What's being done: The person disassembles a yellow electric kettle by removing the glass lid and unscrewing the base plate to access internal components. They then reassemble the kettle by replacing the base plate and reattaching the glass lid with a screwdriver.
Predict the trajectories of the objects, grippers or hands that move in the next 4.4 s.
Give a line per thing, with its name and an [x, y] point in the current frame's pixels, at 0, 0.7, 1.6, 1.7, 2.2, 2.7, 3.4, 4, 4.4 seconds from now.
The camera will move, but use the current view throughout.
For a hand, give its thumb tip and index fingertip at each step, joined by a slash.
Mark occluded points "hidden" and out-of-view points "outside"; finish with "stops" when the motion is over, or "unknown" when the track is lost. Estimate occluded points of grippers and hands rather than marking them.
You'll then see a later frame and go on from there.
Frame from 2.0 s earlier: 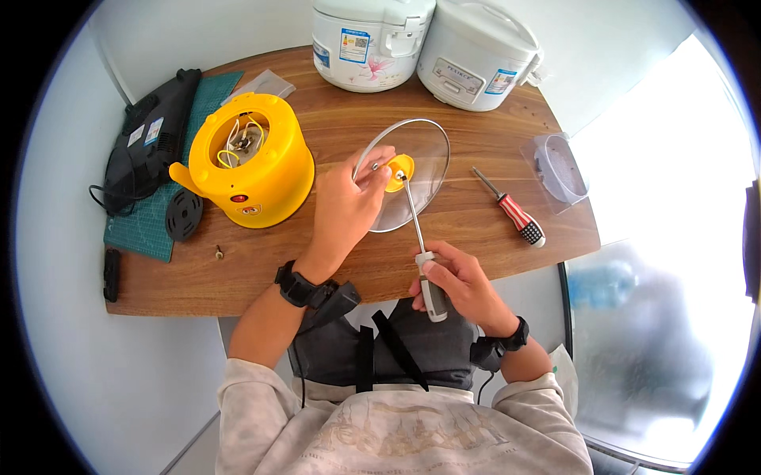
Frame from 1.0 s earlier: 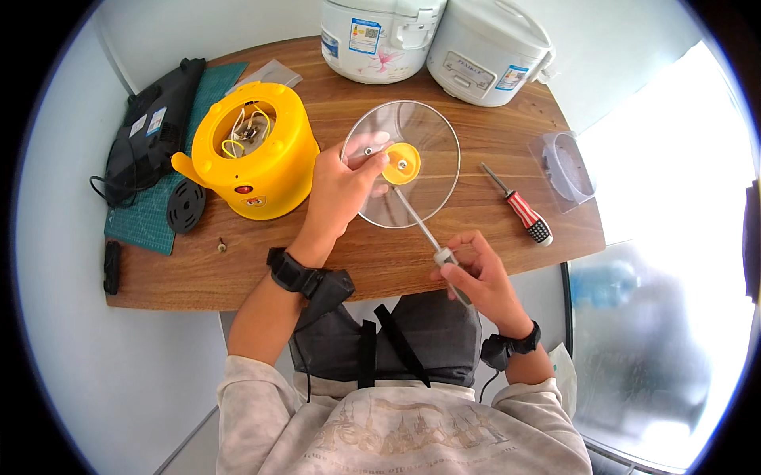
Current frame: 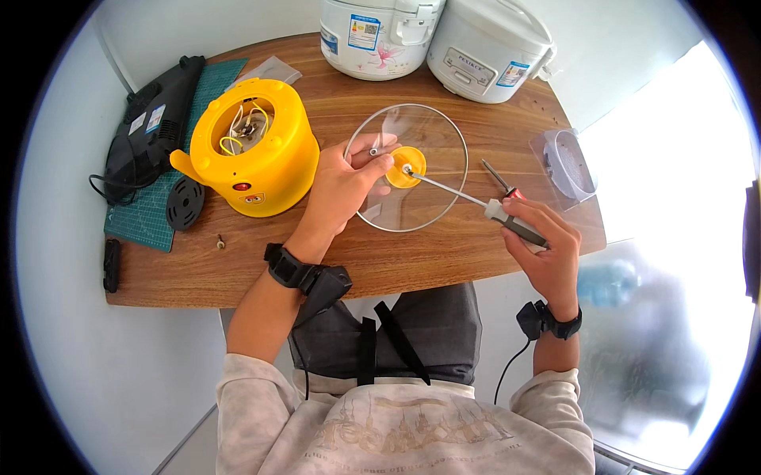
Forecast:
glass lid with yellow knob: hidden [406, 168] [405, 158] [403, 156] [398, 154] [400, 161] stops
gray-handled screwdriver: [482, 204] [482, 204] [455, 226] [447, 228] [435, 232] [475, 210] [471, 198] [471, 209] [438, 240]
right hand: [508, 232]/[509, 207] [508, 231]/[509, 208] [465, 254]/[472, 243] [457, 255]/[461, 250] [456, 248]/[444, 247] [497, 235]/[497, 212] [501, 223]/[498, 202] [492, 241]/[493, 212] [450, 261]/[434, 246]

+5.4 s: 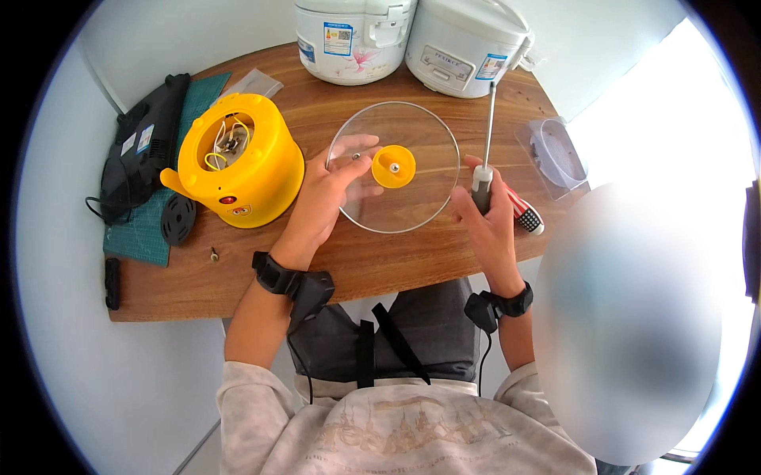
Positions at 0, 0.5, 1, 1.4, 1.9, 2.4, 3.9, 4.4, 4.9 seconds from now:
glass lid with yellow knob: [394, 166] [410, 164] [390, 162] [381, 160] [396, 178] [401, 189] [401, 182] [388, 168] [393, 174]
gray-handled screwdriver: [486, 160] [488, 159] [455, 169] [472, 156] [489, 200] [490, 195] [454, 240] [445, 235] [471, 211]
left hand: [366, 158]/[375, 142] [332, 138]/[384, 132] [381, 178]/[382, 139] [379, 171]/[382, 145] [383, 179]/[392, 152] [394, 194]/[405, 162] [383, 185]/[391, 156] [387, 187]/[388, 146] [380, 178]/[391, 147]
right hand: [455, 191]/[464, 168] [457, 172]/[453, 179] [432, 179]/[425, 188] [473, 171]/[465, 175] [509, 229]/[513, 196] [518, 210]/[515, 186] [462, 259]/[460, 248] [464, 240]/[439, 249] [485, 232]/[490, 204]

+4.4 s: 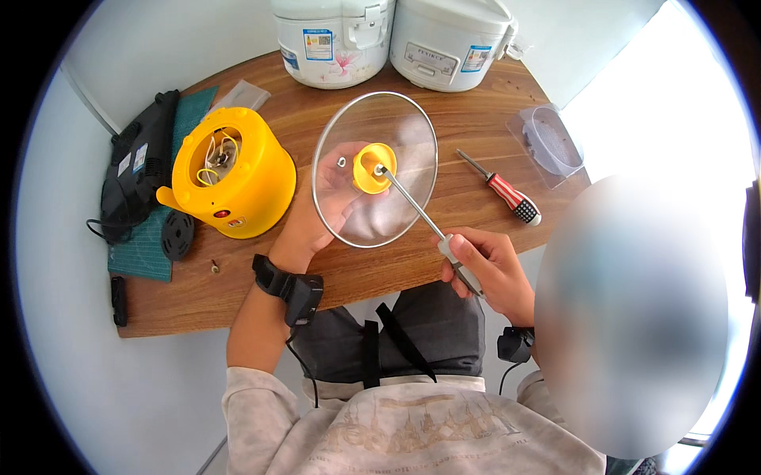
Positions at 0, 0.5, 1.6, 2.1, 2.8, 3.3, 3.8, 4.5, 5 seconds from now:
glass lid with yellow knob: [376, 170] [381, 175] [393, 190] [392, 190] [392, 185] [386, 180] [391, 190] [396, 197] [396, 203]
gray-handled screwdriver: [438, 233] [462, 206] [472, 200] [463, 213] [450, 253] [462, 213] [469, 207] stops
left hand: [376, 189]/[374, 148] [368, 180]/[378, 148] [386, 203]/[392, 166] [388, 203]/[391, 167] [376, 191]/[381, 163] [380, 190]/[387, 152] [389, 209]/[400, 161] [390, 208]/[403, 166] [392, 227]/[402, 176]
right hand: [456, 237]/[433, 247] [478, 226]/[480, 198] [500, 216]/[492, 189] [484, 229]/[479, 206] [467, 246]/[440, 265] [474, 237]/[479, 209] [498, 226]/[490, 203] [521, 221]/[495, 198] [516, 222]/[486, 198]

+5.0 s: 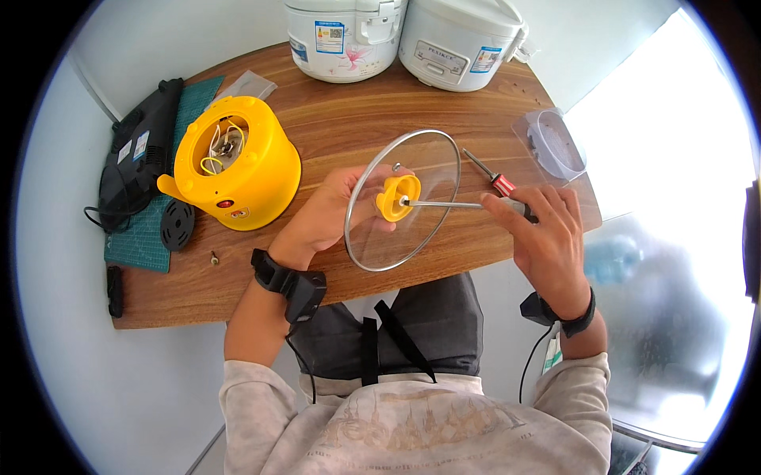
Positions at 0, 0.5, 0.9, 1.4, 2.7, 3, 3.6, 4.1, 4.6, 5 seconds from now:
glass lid with yellow knob: [402, 199] [405, 188] [403, 180] [391, 174] [393, 186] [395, 183] [382, 167] [378, 177] [384, 182] [385, 182]
gray-handled screwdriver: [480, 205] [450, 246] [454, 244] [463, 208] [456, 217] [439, 242] [451, 221] [457, 202] stops
left hand: [397, 223]/[409, 173] [389, 197]/[397, 163] [380, 180]/[395, 155] [389, 187]/[392, 150] [391, 203]/[396, 158] [385, 194]/[390, 157] [367, 164]/[377, 141] [361, 160]/[383, 150] [372, 168]/[393, 159] [372, 170]/[392, 158]
right hand: [521, 222]/[493, 198] [456, 261]/[444, 244] [466, 237]/[435, 240] [483, 230]/[471, 204] [483, 248]/[464, 214] [445, 265]/[438, 238] [452, 244]/[450, 211] [493, 228]/[465, 196] stops

